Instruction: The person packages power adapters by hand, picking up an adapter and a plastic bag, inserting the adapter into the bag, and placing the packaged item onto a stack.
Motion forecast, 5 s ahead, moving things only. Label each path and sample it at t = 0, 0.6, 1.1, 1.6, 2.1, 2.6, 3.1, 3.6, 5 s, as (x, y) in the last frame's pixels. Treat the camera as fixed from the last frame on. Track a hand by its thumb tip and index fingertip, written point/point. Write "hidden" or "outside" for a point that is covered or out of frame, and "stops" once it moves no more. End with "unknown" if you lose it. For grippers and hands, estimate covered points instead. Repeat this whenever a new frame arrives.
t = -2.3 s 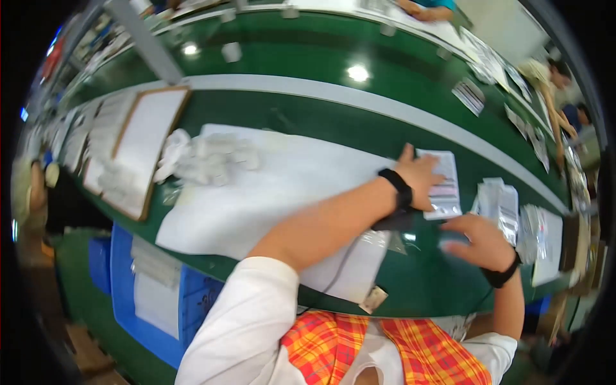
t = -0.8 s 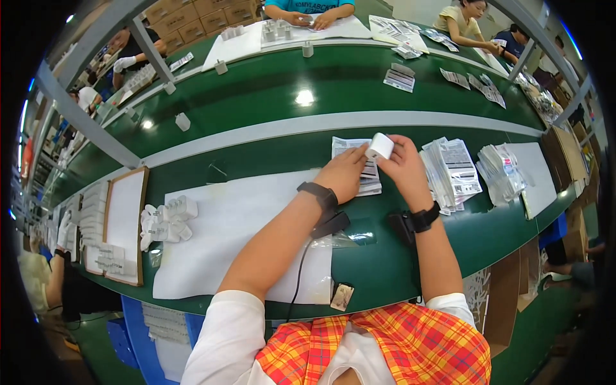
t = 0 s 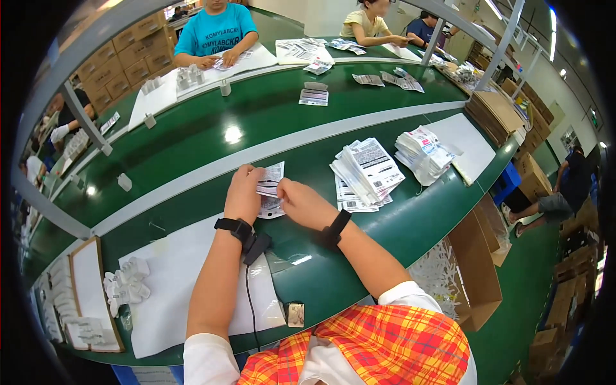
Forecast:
printed plastic bag: (269, 190) (282, 177) (284, 165) (290, 178) (291, 182) (292, 188) (295, 187) (301, 115) (331, 96)
left hand: (251, 193)/(260, 170) (278, 185)/(277, 179) (261, 171)/(264, 170) (274, 206)/(286, 199) (278, 207)/(289, 199) (279, 208)/(285, 196) (278, 210)/(279, 194) (283, 205)/(274, 179) (286, 214)/(282, 185)
right hand: (282, 204)/(283, 194) (292, 184)/(288, 182) (299, 168)/(293, 169) (286, 214)/(282, 214) (297, 220)/(295, 219) (455, 273)/(458, 267) (316, 184)/(305, 150) (322, 120)/(318, 92) (328, 234)/(297, 222)

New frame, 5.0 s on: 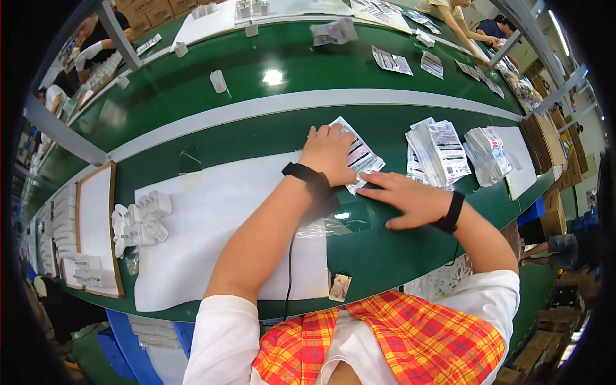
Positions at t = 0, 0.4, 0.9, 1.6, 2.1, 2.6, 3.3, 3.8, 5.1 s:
white power adapter: (218, 82) (218, 82) (218, 82) (322, 53) (389, 142) hidden hidden hidden hidden
printed plastic bag: (354, 154) (357, 153) (359, 145) (347, 145) (344, 158) (334, 148) (353, 130) (358, 128) (357, 153)
left hand: (349, 172)/(350, 139) (349, 170)/(353, 143) (356, 157)/(356, 145) (347, 156)/(346, 135) (348, 164)/(356, 145) (349, 159)/(347, 138) (353, 137)/(351, 126) (345, 130)/(346, 123) (352, 172)/(358, 160)
right hand: (392, 206)/(365, 185) (397, 165)/(382, 160) (290, 89)/(286, 85) (352, 75)/(347, 56) (370, 162)/(371, 131) (358, 166)/(368, 146) (390, 143)/(387, 130) (386, 134)/(378, 132) (511, 227)/(511, 227)

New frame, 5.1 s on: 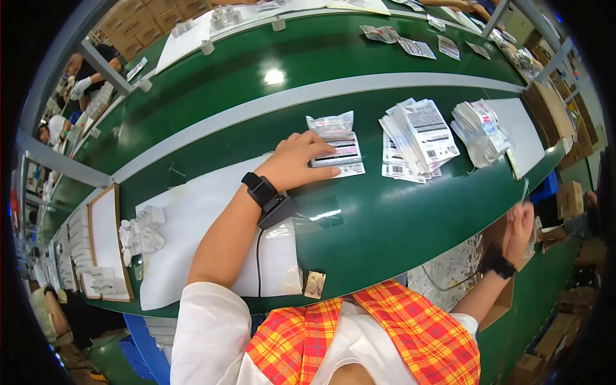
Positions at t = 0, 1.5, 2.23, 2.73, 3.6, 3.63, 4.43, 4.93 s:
white power adapter: (154, 217) (154, 217) (154, 217) (154, 217) (158, 203) (151, 206) (378, 116) (353, 171)
printed plastic bag: (335, 146) (341, 33) stops
printed plastic bag: hidden (437, 127) (324, 134) (331, 142) (344, 110) (344, 109) (343, 133) (329, 132)
left hand: (323, 168)/(330, 154) (322, 164)/(304, 134) (311, 148)/(320, 133) (323, 156)/(322, 134) (372, 145)/(367, 129) (372, 145)/(366, 129) (353, 162)/(352, 144) (348, 144)/(345, 132)
right hand: (515, 210)/(516, 210) (432, 130)/(429, 119) (326, 167)/(323, 156) (357, 205)/(343, 186) (164, 214)/(154, 198) (164, 208)/(154, 190) (376, 126)/(380, 99) (363, 167)/(356, 142)

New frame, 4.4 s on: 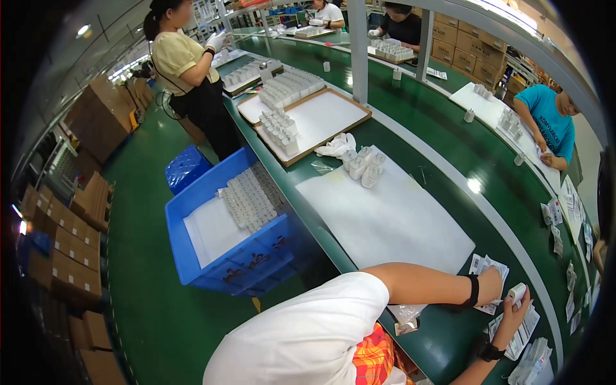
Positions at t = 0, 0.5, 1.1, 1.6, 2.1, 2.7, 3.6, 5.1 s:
white power adapter: (517, 294) (479, 303) hidden hidden hidden (496, 291) hidden hidden
printed plastic bag: (493, 279) (489, 268) (495, 267) (493, 277) (513, 279) (508, 289) (502, 279) (497, 291)
left hand: (477, 300)/(487, 290) (488, 288)/(493, 280) (480, 297)/(498, 275) (490, 271)/(501, 260) (507, 275)/(509, 267) (510, 270)/(508, 273) (484, 293)/(486, 291) (474, 298)/(487, 282)
right hand: (510, 297)/(526, 287) (483, 308)/(498, 292) (489, 300)/(496, 296) (490, 300)/(497, 293) (516, 305)/(523, 294) (515, 297)/(510, 293) (480, 297)/(481, 294) (514, 285)/(522, 262)

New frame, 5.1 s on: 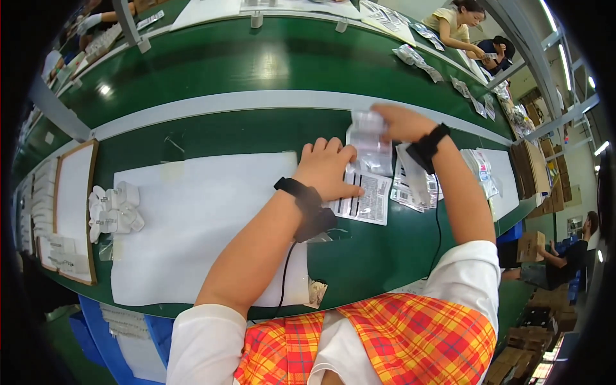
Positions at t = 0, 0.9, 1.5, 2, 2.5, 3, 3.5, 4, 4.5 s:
white power adapter: (133, 220) (133, 220) (133, 220) (137, 215) (415, 153) (368, 162) (385, 194) (366, 187) hidden
printed plastic bag: (370, 142) (384, 53) stops
printed plastic bag: (364, 197) (353, 161) (360, 164) (375, 143) (367, 180) (349, 191) (350, 175) (333, 159) (343, 155)
printed plastic bag: hidden hidden hidden hidden (354, 200) (328, 202) hidden hidden hidden
left hand: (354, 190)/(352, 163) (338, 169)/(342, 145) (359, 192)/(354, 145) (375, 178)/(371, 150) (353, 174)/(353, 166) (340, 171)/(353, 161) (346, 189)/(356, 165) (347, 172)/(351, 154) (354, 180)/(352, 145)
right hand: (386, 138)/(375, 109) (355, 196)/(342, 174) (286, 190)/(259, 168) (160, 199)/(135, 189) (421, 156)/(419, 132) (361, 176)/(373, 148) (380, 220)/(380, 186) (360, 203)/(368, 170) (357, 184)/(369, 161)

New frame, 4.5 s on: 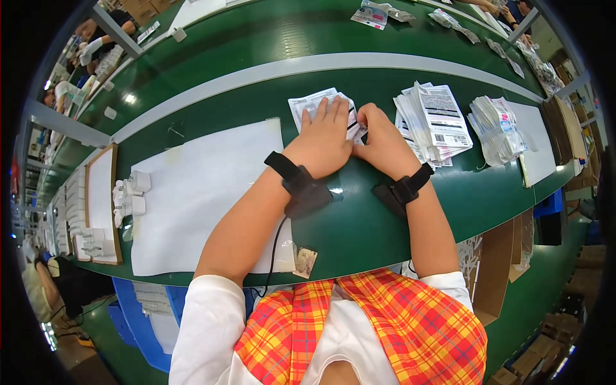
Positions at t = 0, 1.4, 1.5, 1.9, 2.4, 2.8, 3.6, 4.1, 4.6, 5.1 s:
printed plastic bag: (332, 116) (348, 105) (351, 98) (338, 123) (344, 114) (347, 123) (340, 121) (344, 42) (319, 24) (319, 24)
printed plastic bag: hidden (331, 150) (331, 150) (331, 150) (331, 150) hidden hidden (345, 128) (343, 118) (353, 123)
left hand: (348, 141)/(343, 105) (326, 86)/(331, 95) (326, 84)/(332, 91) (317, 128)/(329, 123) (327, 141)/(339, 133) (326, 142)/(340, 132) (326, 136)/(332, 127) (331, 108)/(335, 105) (325, 129)/(335, 108) (344, 157)/(348, 109)
right hand: (352, 144)/(362, 119) (366, 105)/(358, 110) (369, 101)/(361, 102) (369, 135)/(358, 127) (339, 148)/(338, 146) (386, 160)/(386, 157) (412, 149)/(413, 116) (370, 56)/(360, 34) (337, 154)/(331, 137) (342, 170)/(327, 141)

